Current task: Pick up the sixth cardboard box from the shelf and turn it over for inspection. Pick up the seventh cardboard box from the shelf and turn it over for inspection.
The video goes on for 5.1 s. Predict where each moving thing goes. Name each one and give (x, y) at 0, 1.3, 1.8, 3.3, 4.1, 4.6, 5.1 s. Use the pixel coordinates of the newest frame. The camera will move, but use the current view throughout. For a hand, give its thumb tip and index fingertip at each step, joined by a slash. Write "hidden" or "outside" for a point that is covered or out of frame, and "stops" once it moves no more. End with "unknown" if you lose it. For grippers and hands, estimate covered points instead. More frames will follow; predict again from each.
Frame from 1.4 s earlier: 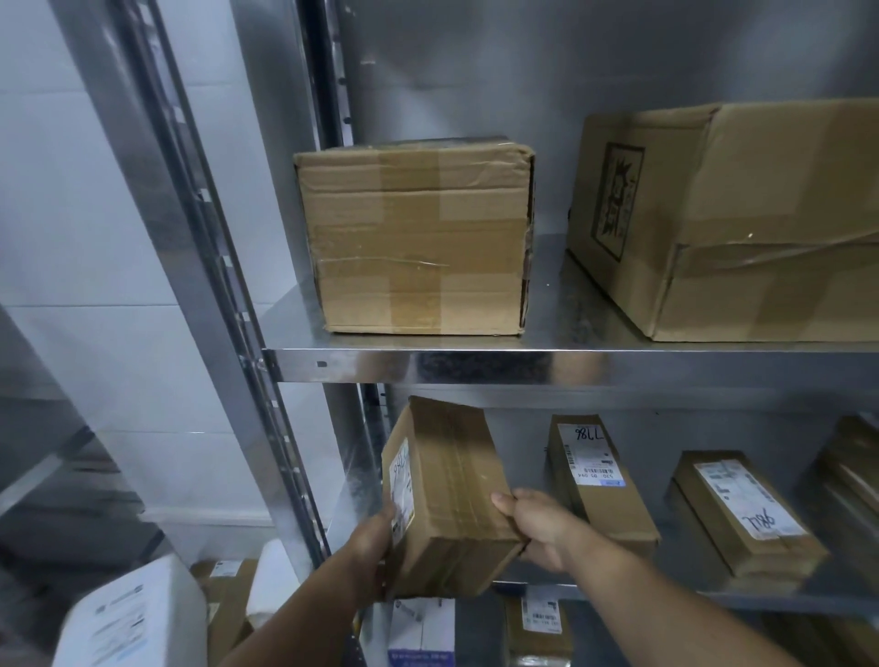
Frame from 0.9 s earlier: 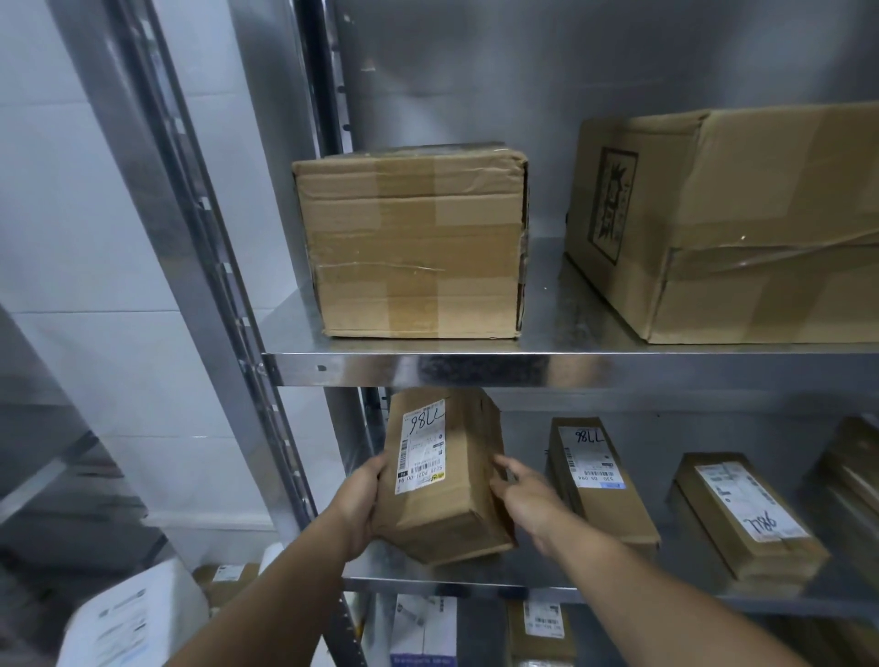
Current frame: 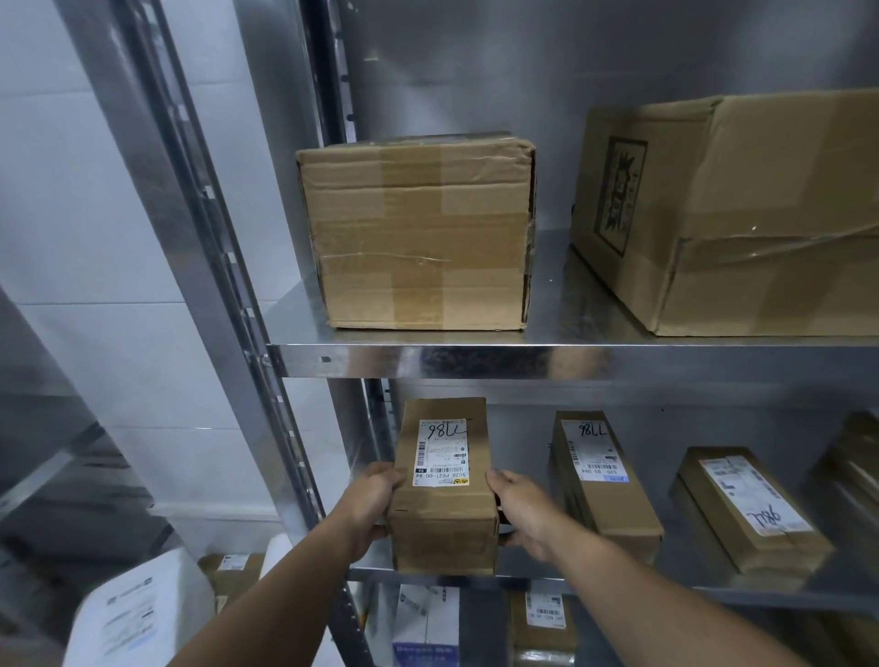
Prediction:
long narrow cardboard box with blue logo: (606, 479) (606, 479) (606, 479) (630, 480) (629, 483) (632, 483) (633, 473)
left hand: (403, 474)/(411, 471) (394, 480)/(399, 471) (394, 464)/(394, 460) (614, 467)/(639, 487) (605, 456)/(625, 484) (586, 452)/(614, 476) (595, 450)/(603, 466)
right hand: (491, 473)/(476, 484) (466, 481)/(462, 468) (473, 475)/(476, 471) (633, 479)/(618, 498) (653, 471)/(642, 491) (672, 460)/(653, 477) (664, 457)/(649, 459)

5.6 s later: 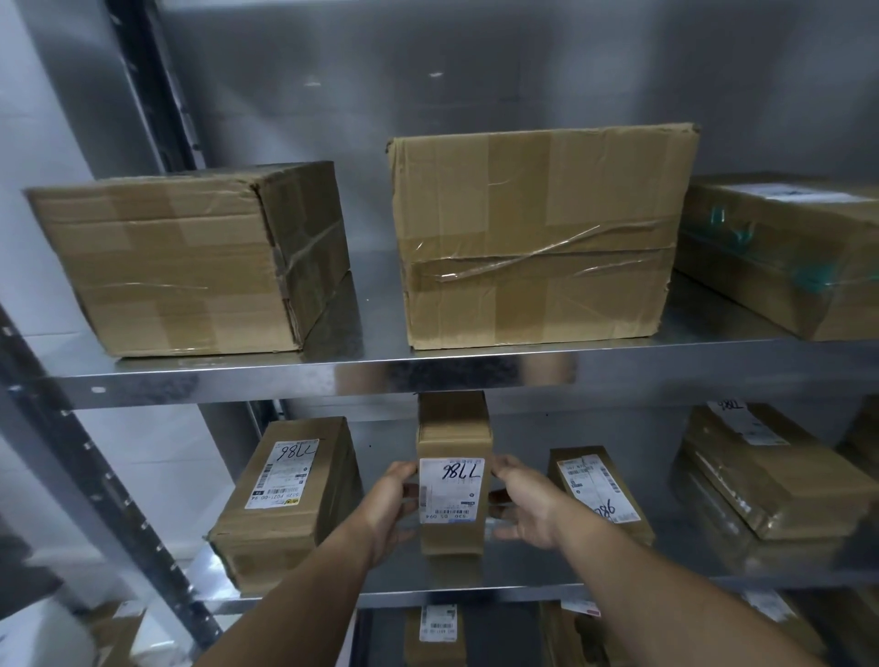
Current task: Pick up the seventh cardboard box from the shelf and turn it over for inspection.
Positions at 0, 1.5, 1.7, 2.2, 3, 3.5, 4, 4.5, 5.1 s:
long narrow cardboard box with blue logo: (453, 474) (451, 495) (452, 495) (453, 495) (456, 507) (440, 493) (446, 490) stops
left hand: (416, 464)/(432, 475) (417, 482)/(422, 482) (414, 480)/(427, 479) (402, 461)/(419, 466) (414, 457)/(431, 463) (405, 458)/(424, 455) (409, 473)/(417, 455) (402, 478)/(418, 460) (407, 462)/(414, 452)
right hand: (490, 462)/(481, 462) (481, 493)/(474, 475) (483, 491)/(471, 469) (485, 482)/(471, 478) (487, 470)/(469, 485) (479, 468)/(469, 457) (480, 459)/(471, 467) (481, 458)/(472, 467) (471, 461)/(467, 459)

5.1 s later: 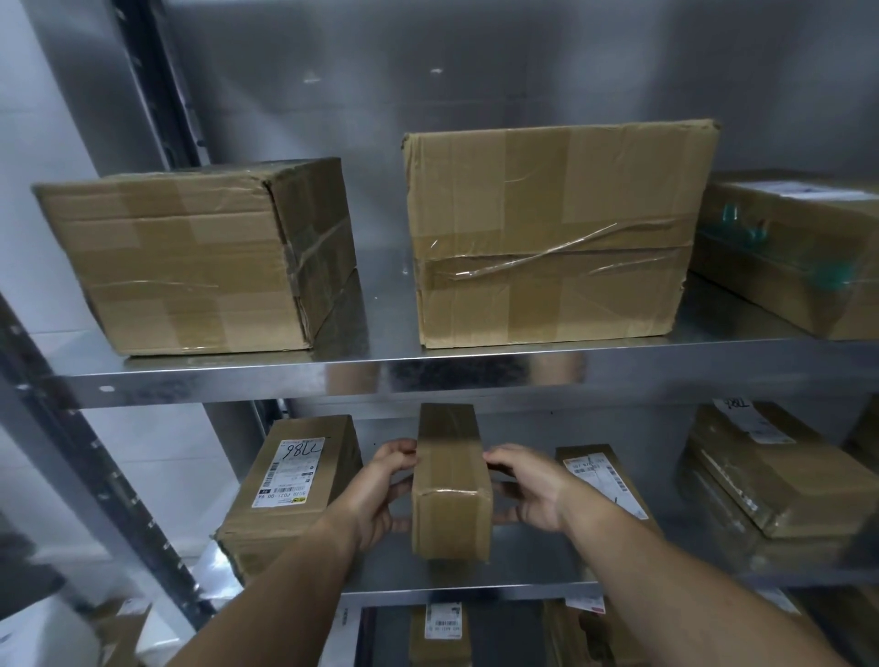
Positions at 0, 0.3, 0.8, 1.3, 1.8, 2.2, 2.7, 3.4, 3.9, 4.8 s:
long narrow cardboard box with blue logo: (452, 483) (449, 487) (456, 487) (456, 477) (457, 481) (456, 493) (461, 512) (461, 513) (456, 489) (459, 485)
left hand: (416, 461)/(422, 450) (411, 486)/(416, 460) (419, 478)/(416, 461) (414, 469)/(423, 470) (428, 480)/(439, 467) (435, 495)/(436, 479) (447, 506)/(446, 493) (455, 511)/(442, 492) (439, 492)/(434, 477) (446, 425)/(439, 447)
right hand: (480, 460)/(475, 457) (476, 479)/(472, 466) (484, 480)/(480, 470) (502, 478)/(487, 451) (496, 479)/(478, 485) (471, 496)/(465, 500) (462, 519)/(468, 521) (469, 525)/(475, 518) (476, 454)/(480, 464) (455, 428)/(468, 449)

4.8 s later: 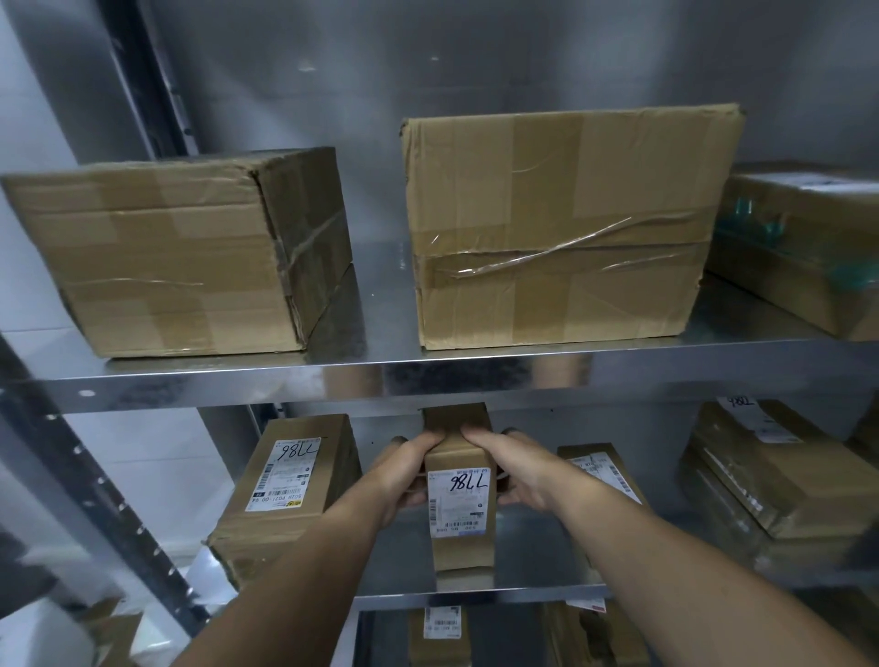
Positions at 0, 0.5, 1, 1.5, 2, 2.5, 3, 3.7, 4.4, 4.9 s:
long narrow cardboard box with blue logo: (459, 488) (458, 491) (456, 473) (464, 514) (466, 515) (469, 515) (458, 483) (454, 480) (454, 509) (466, 509)
left hand: (445, 427)/(438, 449) (442, 438)/(433, 452) (415, 409)/(432, 430) (446, 517)/(443, 505) (449, 536)/(439, 514) (451, 533)/(445, 517) (423, 485)/(444, 503) (444, 489)/(429, 492) (438, 514)/(428, 516) (439, 509)/(443, 514)
right hand: (455, 430)/(468, 451) (453, 439)/(464, 455) (489, 400)/(473, 438) (476, 519)/(477, 498) (470, 531)/(482, 505) (476, 530)/(488, 503) (487, 499)/(492, 469) (466, 491)/(465, 493) (459, 517)/(473, 519) (483, 523)/(476, 526)

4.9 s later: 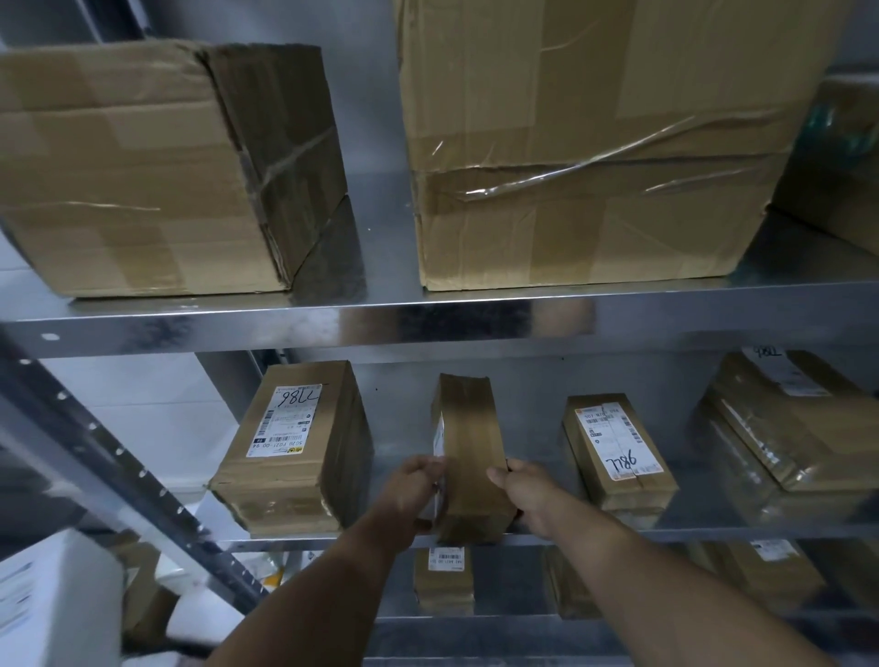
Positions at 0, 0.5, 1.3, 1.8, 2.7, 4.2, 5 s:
long narrow cardboard box with blue logo: (471, 458) (459, 428) (465, 439) (464, 439) (464, 465) (456, 438) (451, 447)
left hand: (443, 458)/(447, 463) (424, 427)/(440, 426) (444, 374)/(459, 403) (447, 379)/(454, 403) (449, 470)/(434, 473) (420, 433)/(442, 450) (432, 439)/(451, 453)
right hand: (488, 471)/(481, 474) (503, 408)/(487, 422) (480, 375)/(467, 399) (477, 374)/(477, 394) (464, 465)/(480, 455) (488, 454)/(477, 447) (473, 464)/(460, 456)

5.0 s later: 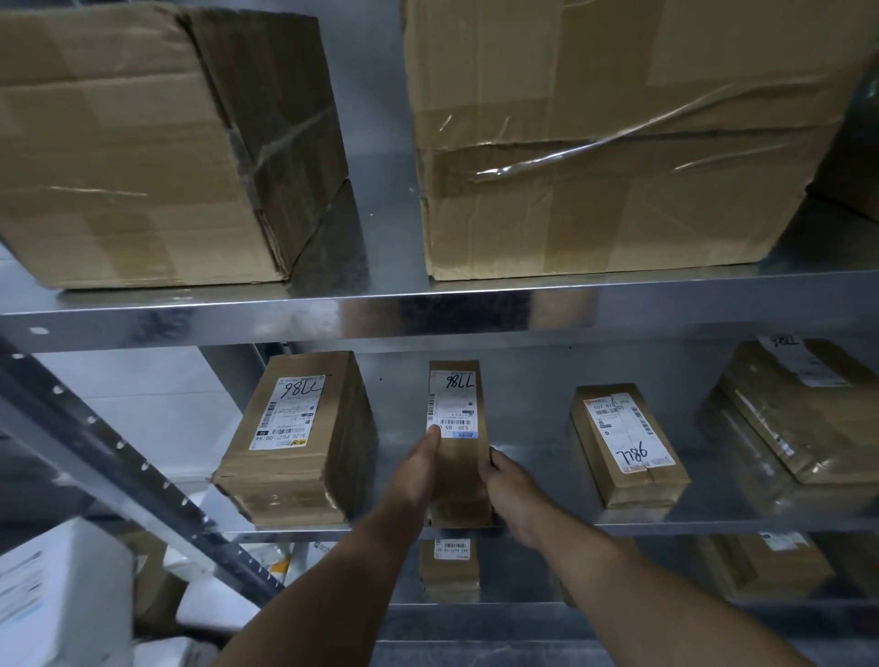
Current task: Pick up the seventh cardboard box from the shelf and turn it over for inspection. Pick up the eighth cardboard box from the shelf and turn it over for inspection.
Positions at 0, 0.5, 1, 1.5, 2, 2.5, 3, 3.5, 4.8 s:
small cardboard box with large white label: (629, 444) (629, 444) (629, 444) (629, 444) (629, 444) (629, 444) (633, 442) (654, 431) (644, 423)
left hand: (437, 431)/(457, 445) (439, 421)/(450, 436) (424, 407)/(410, 403) (509, 411)/(517, 417) (575, 410)/(588, 420) (601, 430)/(610, 442) (625, 427)/(643, 448) (631, 401)/(662, 426) (610, 386)/(615, 408)
right hand: (480, 456)/(466, 448) (476, 448)/(462, 443) (500, 433)/(493, 444) (558, 416)/(555, 427) (633, 411)/(631, 421) (677, 414)/(663, 425) (649, 425)/(634, 444) (669, 410)/(654, 437) (686, 387)/(666, 400)

